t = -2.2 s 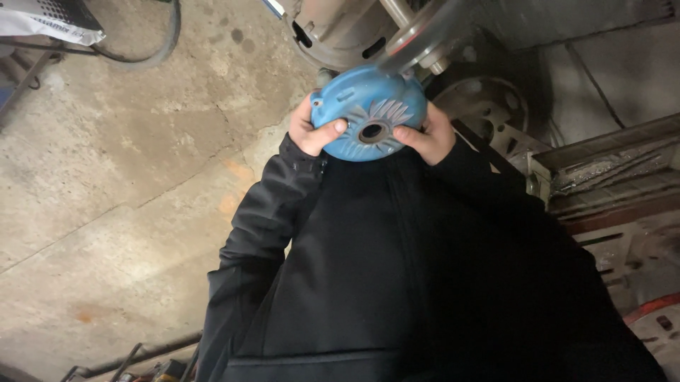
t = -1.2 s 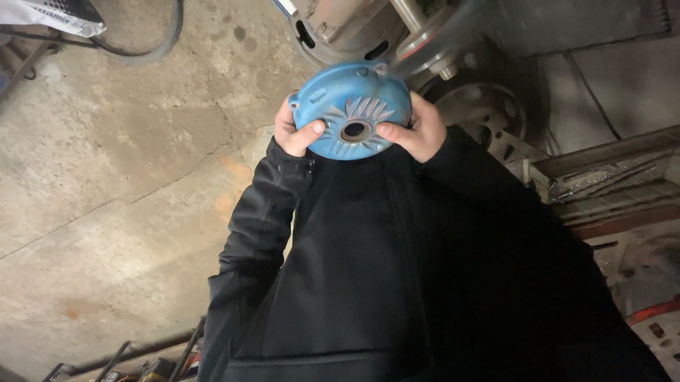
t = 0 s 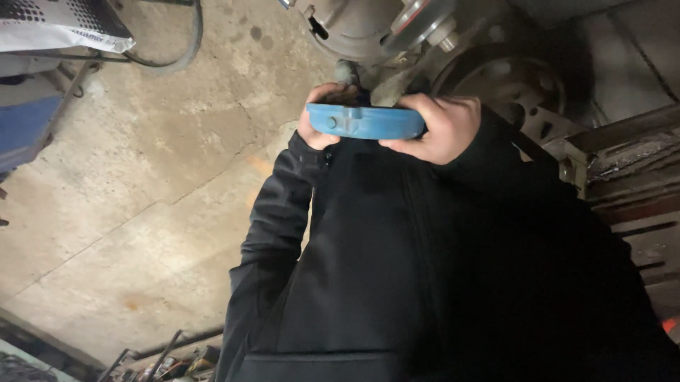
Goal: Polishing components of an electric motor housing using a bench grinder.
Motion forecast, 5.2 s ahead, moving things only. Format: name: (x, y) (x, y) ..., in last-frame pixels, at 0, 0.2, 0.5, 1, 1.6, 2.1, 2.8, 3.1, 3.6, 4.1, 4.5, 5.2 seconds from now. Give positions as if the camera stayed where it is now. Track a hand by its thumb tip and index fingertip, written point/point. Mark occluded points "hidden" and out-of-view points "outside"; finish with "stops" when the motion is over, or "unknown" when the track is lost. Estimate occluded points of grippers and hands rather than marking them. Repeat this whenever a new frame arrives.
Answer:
blue finned motor end cover: (365, 122) (364, 129) (374, 117) (375, 103) (378, 92) (389, 90) (409, 90) (385, 91) (377, 87) (411, 89) (381, 81) (386, 72)
left hand: (339, 139)/(340, 85) (336, 145)/(340, 96) (360, 141)/(337, 101) (352, 118)/(338, 85) (358, 113)/(342, 76) (372, 107)/(354, 78) (397, 93)/(379, 65) (372, 100)/(354, 71) (360, 95)/(343, 69) (392, 94)/(378, 54) (356, 100)/(341, 47) (352, 96)/(340, 40)
right hand: (383, 138)/(403, 103) (381, 149)/(402, 114) (405, 142)/(418, 105) (395, 112)/(394, 73) (402, 107)/(404, 65) (421, 102)/(414, 65) (443, 89)/(427, 62) (419, 87)/(406, 57) (410, 76)/(401, 60) (449, 80)/(433, 54) (420, 77)/(399, 54) (434, 56)/(397, 49)

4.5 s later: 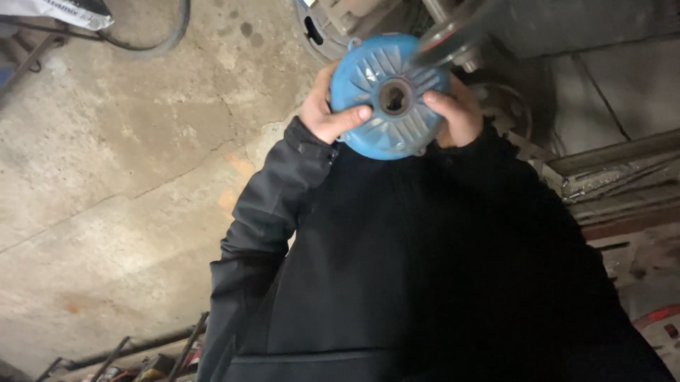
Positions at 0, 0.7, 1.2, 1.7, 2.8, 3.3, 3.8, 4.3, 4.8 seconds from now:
blue finned motor end cover: (390, 97) (398, 89) (401, 110) (387, 123) (382, 82) (399, 97) (404, 110) (384, 88) (365, 107)
left hand: (366, 112)/(353, 60) (365, 108)/(354, 54) (367, 122)/(362, 64) (351, 93)/(373, 71) (318, 44)/(360, 32) (339, 52)/(368, 36) (353, 65)/(369, 44) (323, 50)/(340, 29) (322, 113)/(313, 68)
right hand: (429, 98)/(409, 74) (446, 80)/(410, 69) (434, 133)/(424, 91) (426, 127)/(401, 83) (444, 95)/(422, 75) (460, 114)/(429, 92) (462, 127)/(427, 102) (445, 98)/(409, 74) (415, 123)/(389, 70)

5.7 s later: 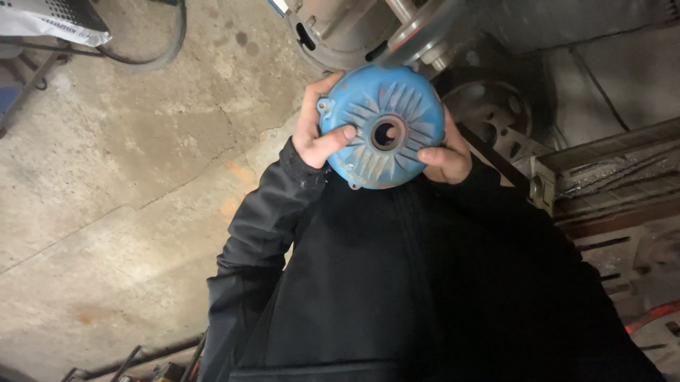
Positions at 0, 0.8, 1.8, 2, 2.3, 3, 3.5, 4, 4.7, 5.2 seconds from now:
blue finned motor end cover: (381, 127) (359, 118) (372, 117) (373, 117) (379, 112) (371, 110) (394, 115) (375, 136) (356, 109) (371, 105)
left hand: (351, 131)/(341, 77) (329, 149)/(323, 131) (342, 136)/(335, 109) (347, 128)/(339, 101) (354, 118)/(347, 91) (356, 148)/(340, 112) (382, 160)/(373, 120) (345, 148)/(346, 150) (336, 132)/(315, 93) (354, 110)/(335, 70)
right hand: (424, 153)/(412, 86) (383, 131)/(381, 95) (395, 129)/(405, 100) (398, 127)/(403, 98) (404, 121)/(406, 88) (401, 94)/(386, 66) (422, 101)/(410, 63) (393, 155)/(392, 110) (400, 102)/(386, 78) (420, 100)/(401, 71)

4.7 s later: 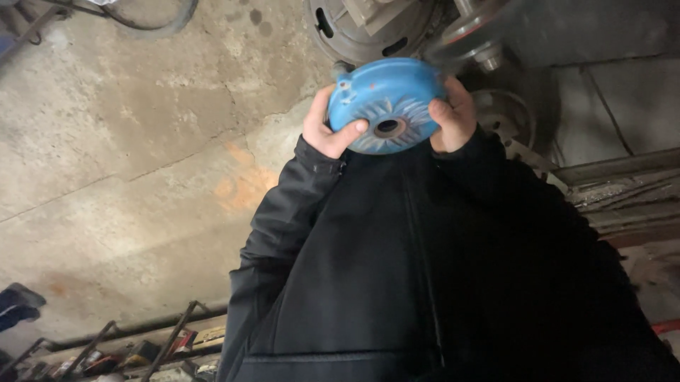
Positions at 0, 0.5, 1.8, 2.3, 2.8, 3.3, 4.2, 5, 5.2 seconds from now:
blue finned motor end cover: (387, 107) (404, 104) (418, 103) (390, 135) (389, 109) (394, 82) (413, 98) (405, 95) (394, 90)
left hand: (365, 127)/(347, 86) (389, 108)/(372, 65) (400, 91)/(390, 58) (374, 116)/(388, 76) (339, 123)/(348, 60) (336, 45)/(352, 36) (365, 62)/(378, 39) (353, 60)/(365, 37) (339, 60)/(352, 37)
right hand: (434, 105)/(420, 80) (456, 106)/(437, 74) (464, 97)/(438, 79) (454, 138)/(414, 103) (439, 112)/(404, 95) (466, 86)/(441, 76) (476, 127)/(447, 103) (470, 118)/(443, 99) (462, 108)/(434, 93)

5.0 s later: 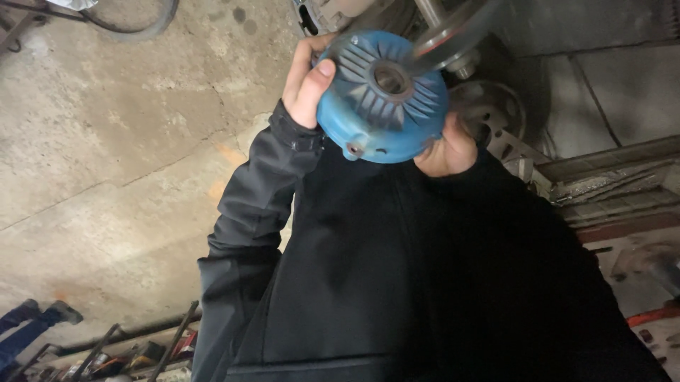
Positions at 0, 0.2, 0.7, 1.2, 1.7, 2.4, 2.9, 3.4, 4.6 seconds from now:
blue finned motor end cover: (382, 97) (372, 92) (399, 112) (360, 119) (342, 128) (373, 109) (355, 97) (368, 109) (364, 108)
left hand: (325, 66)/(339, 40) (312, 66)/(326, 40) (346, 87)/(351, 55) (309, 129)/(309, 80) (295, 147)/(296, 87) (333, 98)/(331, 91) (309, 100)/(307, 93) (333, 107)/(325, 94) (335, 138)/(329, 95)
right hand: (450, 116)/(423, 98) (442, 107)/(413, 92) (461, 132)/(426, 105) (418, 143)/(381, 104) (376, 163)/(369, 117) (400, 118)/(409, 85) (383, 106)/(381, 93) (394, 124)/(398, 92) (386, 128)/(384, 96)

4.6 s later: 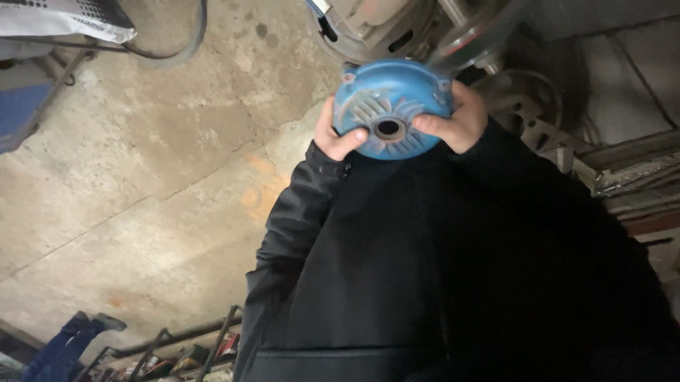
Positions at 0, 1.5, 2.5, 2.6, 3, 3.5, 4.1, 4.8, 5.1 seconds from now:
blue finned motor end cover: (392, 109) (423, 105) (423, 103) (444, 98) (442, 99) (441, 96) (424, 97) (373, 124) (380, 147)
left hand: (365, 141)/(357, 100) (413, 112)/(397, 76) (396, 109)/(386, 62) (412, 102)/(399, 50) (400, 62)/(421, 28) (408, 33)/(442, 30) (382, 49)/(413, 33) (333, 118)/(334, 74) (348, 145)/(358, 101)
right hand: (416, 127)/(412, 96) (448, 124)/(433, 106) (462, 112)/(439, 84) (480, 108)/(452, 83) (487, 126)/(466, 92) (483, 136)/(465, 90) (476, 132)/(450, 88) (424, 168)/(412, 130) (452, 166)/(431, 136)

